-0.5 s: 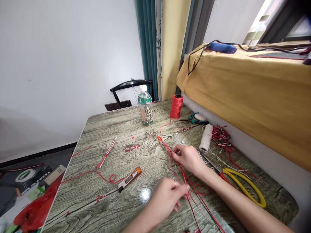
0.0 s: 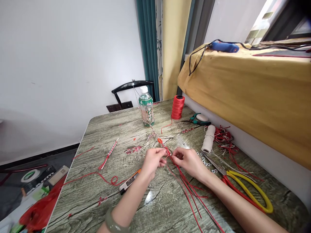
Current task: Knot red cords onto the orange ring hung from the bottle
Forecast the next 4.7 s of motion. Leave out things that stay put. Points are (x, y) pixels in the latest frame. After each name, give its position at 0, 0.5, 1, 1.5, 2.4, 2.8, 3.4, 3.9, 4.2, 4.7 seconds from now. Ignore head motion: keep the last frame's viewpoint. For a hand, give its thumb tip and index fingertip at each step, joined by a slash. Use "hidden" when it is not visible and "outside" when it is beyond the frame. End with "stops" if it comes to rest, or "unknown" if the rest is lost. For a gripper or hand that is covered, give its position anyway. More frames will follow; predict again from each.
left hand: (165, 151)/(167, 151) (168, 150)/(167, 150) (166, 150)/(167, 152) (164, 150)/(165, 153) (158, 151)/(159, 150) (162, 150)/(161, 146) (164, 150)/(165, 148) (166, 148)/(167, 146) (165, 147)/(167, 145) (165, 149)/(166, 149)
right hand: (175, 156)/(173, 159) (176, 148)/(175, 153) (168, 150)/(167, 153) (170, 148)/(168, 151) (177, 145)/(175, 145) (174, 150)/(170, 149) (172, 151)/(169, 150) (176, 150)/(167, 144) (170, 152)/(165, 144) (175, 149)/(169, 145)

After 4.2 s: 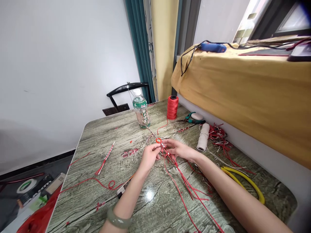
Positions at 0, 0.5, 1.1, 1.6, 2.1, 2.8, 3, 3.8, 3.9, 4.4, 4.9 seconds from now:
left hand: (161, 147)/(163, 145) (161, 149)/(162, 149) (147, 157)/(144, 157) (128, 160)/(125, 161) (127, 168)/(125, 171) (129, 165)/(126, 167) (137, 158)/(135, 160) (165, 160)/(163, 163) (163, 159)/(161, 162) (154, 156)/(152, 157) (154, 154)/(152, 153)
right hand: (166, 151)/(160, 144) (170, 148)/(165, 145) (180, 149)/(178, 149) (182, 151)/(180, 153) (183, 154)/(182, 156) (181, 152)/(181, 153) (178, 151)/(178, 153) (170, 158)/(172, 160) (169, 156)/(172, 160) (171, 150)/(172, 152) (172, 144)/(174, 148)

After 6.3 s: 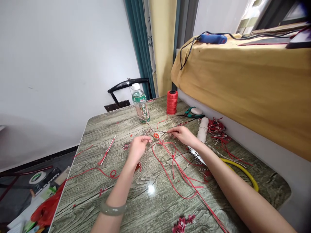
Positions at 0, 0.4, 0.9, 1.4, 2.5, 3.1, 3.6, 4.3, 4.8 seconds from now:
left hand: (149, 140)/(152, 138) (153, 141)/(154, 140) (159, 149)/(159, 150) (158, 145)/(159, 143) (162, 150)/(162, 149) (163, 150)/(161, 147) (163, 151)/(161, 150) (163, 150)/(164, 148) (166, 148)/(162, 145)
right hand: (173, 133)/(167, 133) (171, 136)/(168, 136) (173, 148)/(170, 149) (169, 140)/(167, 139) (171, 145)/(169, 145) (170, 149)/(166, 151) (169, 151)/(166, 146) stops

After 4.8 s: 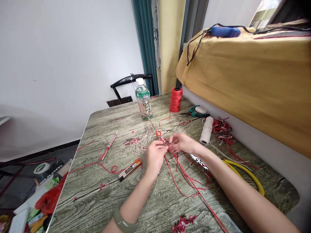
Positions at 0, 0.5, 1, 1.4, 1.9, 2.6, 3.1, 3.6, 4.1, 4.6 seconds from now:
left hand: (168, 146)/(164, 143) (168, 146)/(162, 142) (168, 146)/(163, 142) (167, 146)/(162, 142) (165, 146)/(164, 144) (166, 145)/(163, 143) (159, 141)/(157, 138) (160, 142)/(159, 141) (161, 140)/(163, 142) (164, 142)/(164, 143)
right hand: (170, 149)/(171, 143) (170, 149)/(172, 143) (171, 149)/(168, 143) (168, 145)/(167, 146) (170, 141)/(170, 142) (169, 144)/(170, 145) (183, 157)/(182, 156) (192, 155)/(191, 154) (187, 147)/(187, 146) (181, 150)/(181, 149)

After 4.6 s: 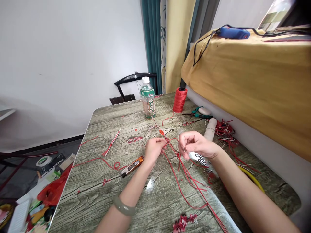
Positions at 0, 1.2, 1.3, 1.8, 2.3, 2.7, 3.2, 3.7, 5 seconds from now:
left hand: (167, 141)/(167, 143) (163, 141)/(163, 143) (163, 141)/(163, 142) (163, 140)/(162, 140) (165, 142)/(166, 142) (165, 140)/(165, 142) (165, 140)/(164, 142) (165, 140)/(165, 141) (164, 160)/(165, 164)
right hand: (185, 150)/(185, 149) (166, 139)/(164, 141) (167, 138)/(164, 139) (173, 134)/(172, 133) (172, 136)/(170, 135) (169, 140)/(167, 139) (167, 141)/(165, 142) (167, 142)/(164, 142) unknown

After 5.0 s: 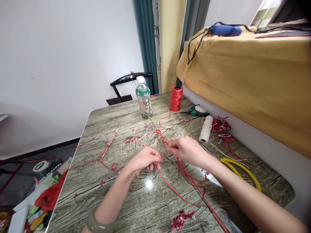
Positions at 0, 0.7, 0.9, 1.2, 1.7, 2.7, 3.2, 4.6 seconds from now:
left hand: (161, 159)/(162, 163) (160, 144)/(160, 143) (165, 140)/(163, 140) (166, 139)/(164, 139) (167, 137)/(165, 136) (167, 139)/(165, 137) stops

